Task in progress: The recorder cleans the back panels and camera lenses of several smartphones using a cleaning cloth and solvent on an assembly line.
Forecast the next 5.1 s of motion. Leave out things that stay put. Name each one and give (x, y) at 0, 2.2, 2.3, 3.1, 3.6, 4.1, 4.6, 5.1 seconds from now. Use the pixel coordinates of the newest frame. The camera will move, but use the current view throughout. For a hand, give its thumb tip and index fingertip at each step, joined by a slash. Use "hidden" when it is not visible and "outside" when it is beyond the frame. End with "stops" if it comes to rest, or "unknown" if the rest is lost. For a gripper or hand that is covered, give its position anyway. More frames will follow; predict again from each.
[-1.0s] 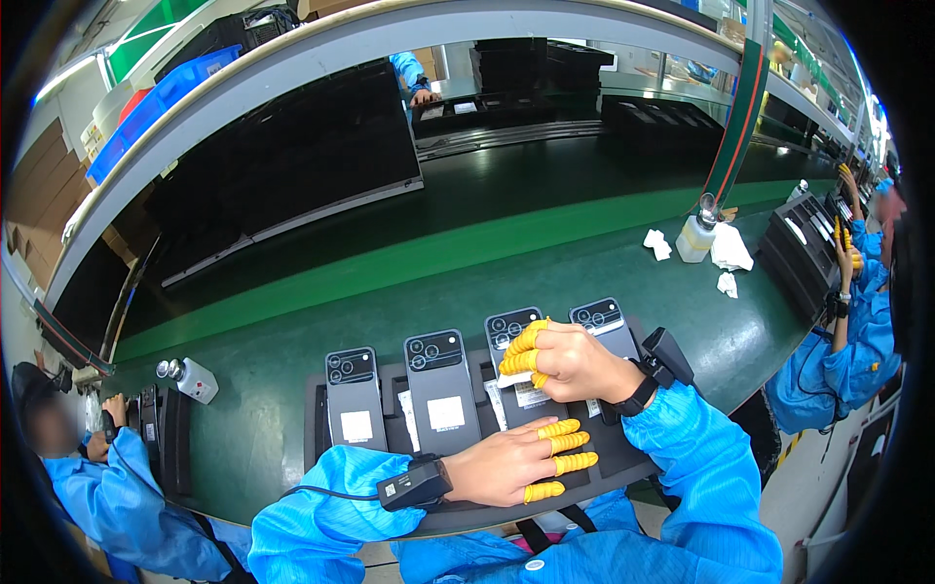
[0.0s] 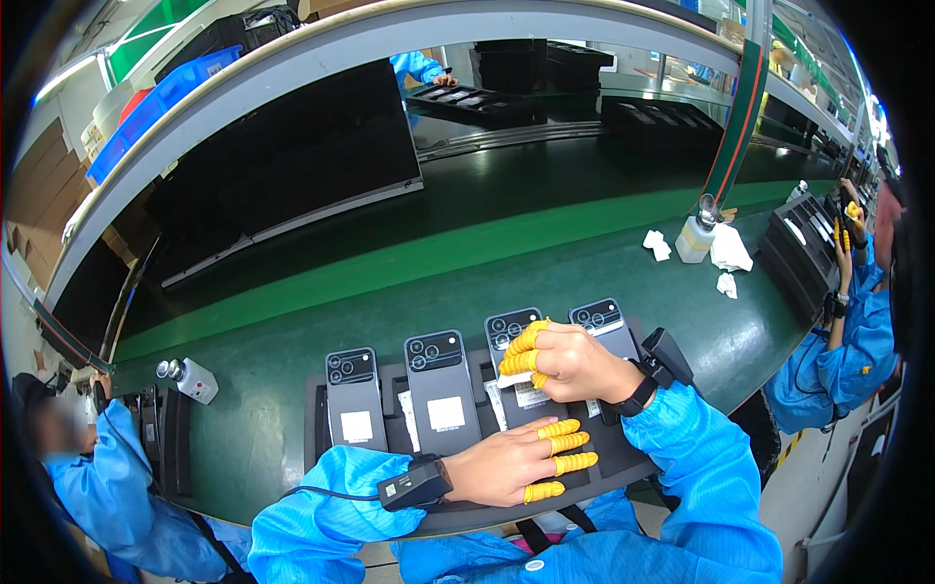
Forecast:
white cleaning cloth: (514, 378) (514, 379) (515, 378) (599, 303) (597, 315) (587, 329) (594, 325) (598, 318)
right hand: (543, 372)/(510, 367) (543, 372)/(510, 367) (542, 372)/(510, 367) (616, 306)/(596, 296) (612, 316)/(596, 301) (605, 339)/(600, 334) (615, 330)/(595, 316) (617, 323)/(604, 314)

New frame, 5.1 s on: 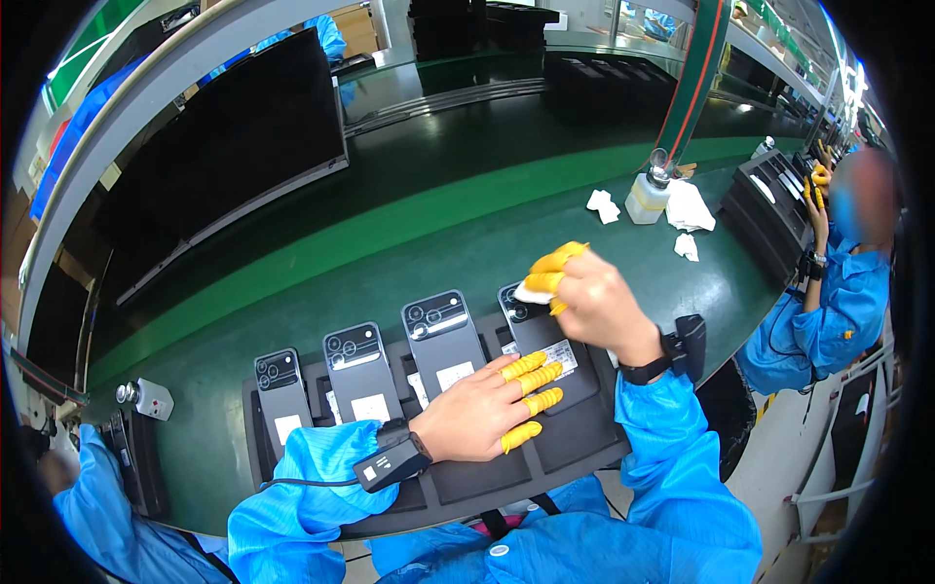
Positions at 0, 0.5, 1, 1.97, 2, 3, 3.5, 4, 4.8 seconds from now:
right hand: (556, 298)/(540, 289) (570, 288)/(553, 282) (557, 301)/(547, 293) (549, 305)/(537, 297) (548, 303)/(535, 296) (550, 298)/(533, 288) (541, 309)/(526, 298) (556, 296)/(538, 286) (553, 303)/(538, 294)

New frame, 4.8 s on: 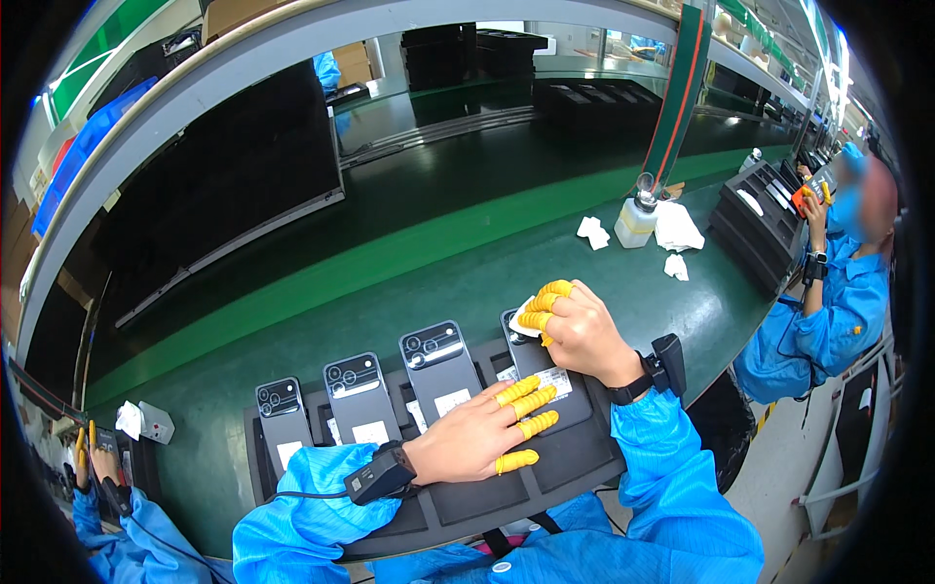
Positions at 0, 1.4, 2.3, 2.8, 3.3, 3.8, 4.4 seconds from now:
right hand: (546, 329)/(531, 321) (543, 330)/(530, 322) (541, 331)/(528, 323) (552, 323)/(546, 320) (560, 332)/(560, 330) (558, 330)/(559, 328) (543, 326)/(532, 318)

